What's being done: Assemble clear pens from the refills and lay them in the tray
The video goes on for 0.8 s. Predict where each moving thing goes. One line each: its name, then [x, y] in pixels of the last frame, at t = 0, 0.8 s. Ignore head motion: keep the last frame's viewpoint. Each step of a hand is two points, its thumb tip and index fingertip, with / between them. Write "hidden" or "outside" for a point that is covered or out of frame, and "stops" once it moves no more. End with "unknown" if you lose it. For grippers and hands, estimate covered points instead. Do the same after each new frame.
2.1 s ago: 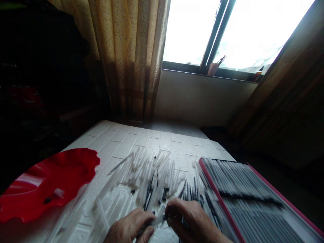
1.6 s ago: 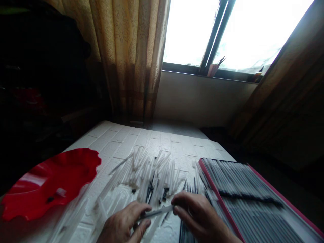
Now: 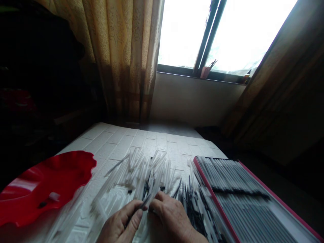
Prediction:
clear pen with black refill: [144, 204] [137, 206]
right hand: [152, 215]/[147, 213] [165, 201]/[156, 194]

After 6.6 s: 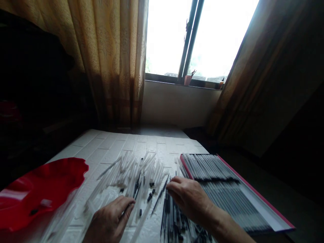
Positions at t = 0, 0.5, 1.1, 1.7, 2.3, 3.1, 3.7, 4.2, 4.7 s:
clear pen barrel: hidden hidden hidden hidden [128, 197] hidden hidden [134, 204] [130, 208]
black pen refill: hidden hidden hidden [168, 174] [165, 183] [162, 187] [151, 200] hidden hidden
left hand: [133, 205]/[136, 203] [124, 195]/[127, 195] [123, 196]/[127, 196] [132, 216]/[137, 209] [123, 202]/[125, 196] unknown
right hand: [170, 189]/[171, 197] [137, 199]/[135, 201] [134, 201]/[137, 205] [171, 172]/[169, 171] [168, 180]/[167, 179] [168, 178]/[168, 178] [159, 188]/[158, 190] [153, 203]/[145, 199] [151, 215]/[147, 216]

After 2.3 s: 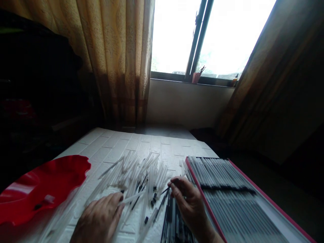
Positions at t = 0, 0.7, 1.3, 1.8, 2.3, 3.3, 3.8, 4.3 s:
clear pen barrel: [127, 200] hidden hidden [132, 210] [127, 214] [128, 223] [128, 226] [129, 226]
black pen refill: [168, 189] [163, 194] [150, 208] hidden hidden hidden hidden hidden
small black pen tip: [146, 220] [146, 220] [146, 220] [146, 220] [144, 217] [141, 211] [141, 217] hidden
right hand: [171, 186]/[169, 185] [170, 184]/[170, 184] [159, 196]/[158, 197] [153, 210]/[144, 205] [152, 222]/[147, 222] [146, 216]/[140, 215] [146, 218]/[140, 217] [144, 220]/[140, 221]

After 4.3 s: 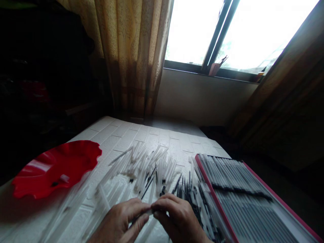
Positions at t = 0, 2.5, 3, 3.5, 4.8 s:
clear pen barrel: [140, 215] [144, 218] [143, 215] [143, 214] [145, 199]
right hand: [156, 211]/[151, 211] [154, 212]/[155, 219] [159, 215]/[155, 214] [159, 213]/[158, 215] [164, 197]/[161, 197]

